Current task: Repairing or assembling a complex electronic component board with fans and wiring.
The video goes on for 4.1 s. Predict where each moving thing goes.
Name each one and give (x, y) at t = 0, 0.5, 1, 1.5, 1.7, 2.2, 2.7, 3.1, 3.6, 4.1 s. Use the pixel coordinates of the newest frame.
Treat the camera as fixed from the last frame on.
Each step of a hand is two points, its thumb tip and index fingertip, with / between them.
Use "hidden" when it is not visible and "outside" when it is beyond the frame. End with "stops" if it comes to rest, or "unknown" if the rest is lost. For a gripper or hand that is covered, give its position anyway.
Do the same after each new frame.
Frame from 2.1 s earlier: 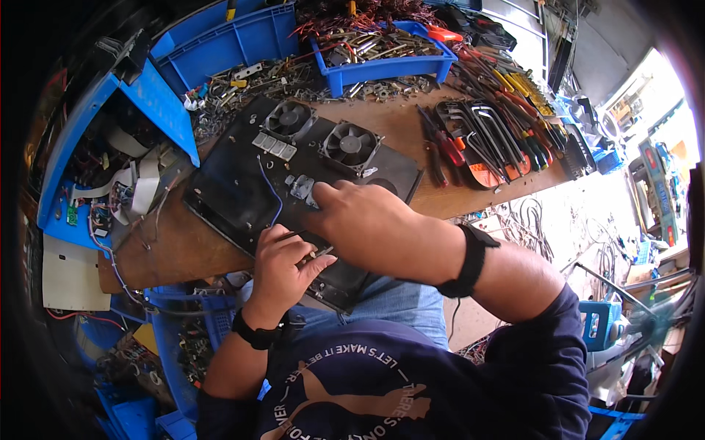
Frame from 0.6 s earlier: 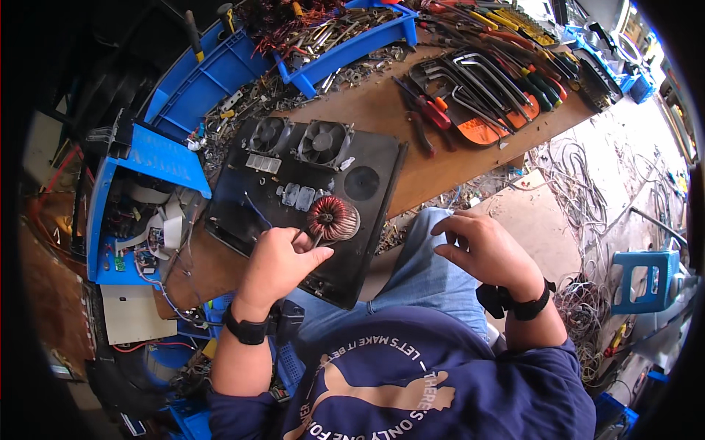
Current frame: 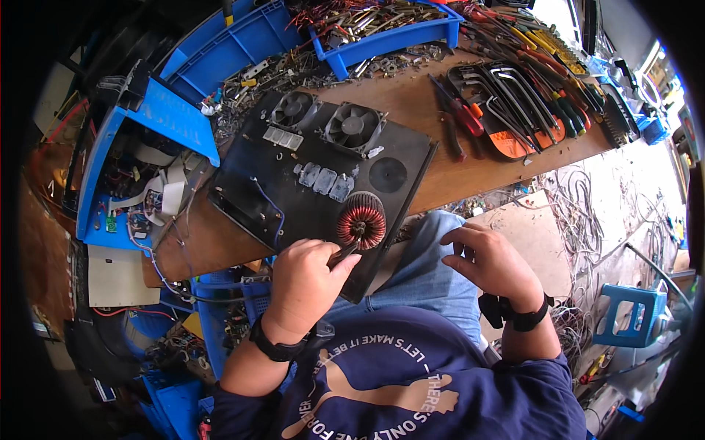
copper-wound toroidal coil with leads: (361, 221) (361, 220) (355, 217) (355, 210) (331, 212) (324, 213) stops
left hand: (352, 257)/(336, 257) (353, 255)/(336, 254) (347, 247)/(329, 251) (311, 248)/(287, 253) (282, 248)/(274, 252) (277, 251)/(269, 242) (279, 251)/(278, 239) (270, 248)/(272, 238) stops
right hand: (451, 262)/(448, 244) (442, 263)/(441, 246) (460, 274)/(461, 255) (508, 215)/(506, 217) (485, 226)/(487, 234) (452, 233)/(452, 241) (445, 228)/(446, 226) (454, 260)/(452, 242) (458, 226)/(446, 231) (450, 220)/(445, 230)

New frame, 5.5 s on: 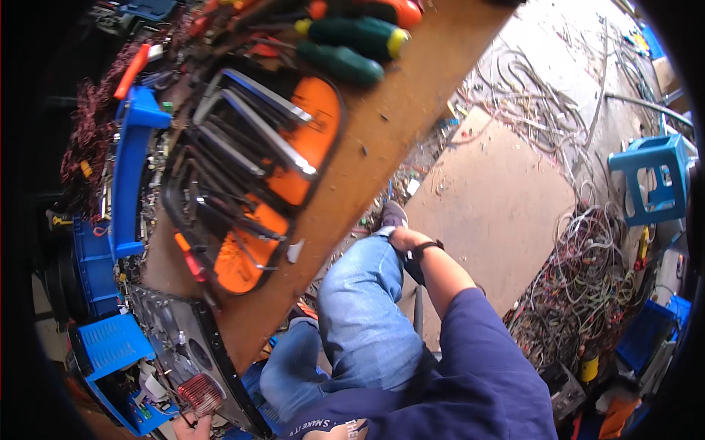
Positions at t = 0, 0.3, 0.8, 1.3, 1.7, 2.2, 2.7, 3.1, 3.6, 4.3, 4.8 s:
copper-wound toroidal coil with leads: (199, 394) (201, 396) (203, 396) (200, 395) (200, 395) (200, 395) (200, 395) (200, 395) (203, 390) (180, 410) outside
left hand: (207, 418)/(206, 411) (213, 411)/(208, 410) (212, 406)/(203, 400) (211, 420)/(206, 423) (211, 427)/(205, 427) (210, 418)/(203, 419) (218, 421)/(205, 421) (217, 414)/(203, 407) (218, 400)/(213, 406) (192, 423)/(201, 424) outside/(184, 426)
right hand: (387, 243)/(385, 242) (420, 234)/(420, 237) (389, 244)/(391, 234) (280, 423)/(273, 404) (241, 430)/(231, 415) (258, 412)/(251, 398) (266, 420)/(258, 410) (273, 419)/(264, 407) (284, 419)/(275, 406) (223, 435)/(183, 399) outside/(160, 412)

